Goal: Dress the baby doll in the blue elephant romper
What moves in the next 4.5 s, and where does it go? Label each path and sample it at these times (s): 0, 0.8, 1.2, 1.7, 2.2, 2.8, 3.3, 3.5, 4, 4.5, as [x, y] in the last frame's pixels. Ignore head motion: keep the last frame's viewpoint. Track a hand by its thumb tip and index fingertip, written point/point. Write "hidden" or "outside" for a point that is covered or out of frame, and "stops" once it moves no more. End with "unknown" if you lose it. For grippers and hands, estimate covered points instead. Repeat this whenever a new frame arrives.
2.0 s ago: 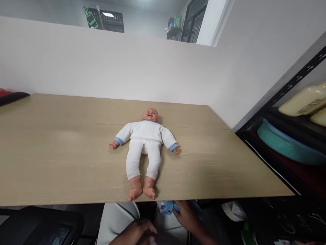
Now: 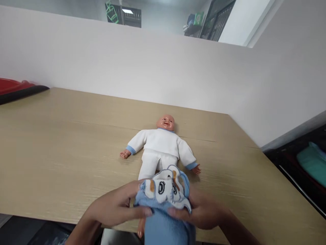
blue elephant romper: [166, 210] [158, 232] [154, 244] [148, 224] [151, 218] [155, 193] [161, 197] [161, 198] [163, 220] [173, 220]
left hand: [153, 217]/[160, 206] [143, 219]/[155, 206] outside/[147, 218] [134, 229]/[141, 206] [136, 212]/[139, 191] [134, 212]/[149, 191] [142, 177]/[141, 179] [141, 172]/[140, 173] [168, 220]/[170, 194] [172, 232]/[172, 207]
right hand: [169, 215]/[153, 194] [162, 226]/[151, 203] outside/[154, 222] [161, 236]/[150, 202] [153, 218]/[153, 196] [157, 192]/[158, 173] [176, 184]/[172, 171] [183, 181]/[175, 179] [177, 231]/[172, 211] [178, 190]/[172, 196]

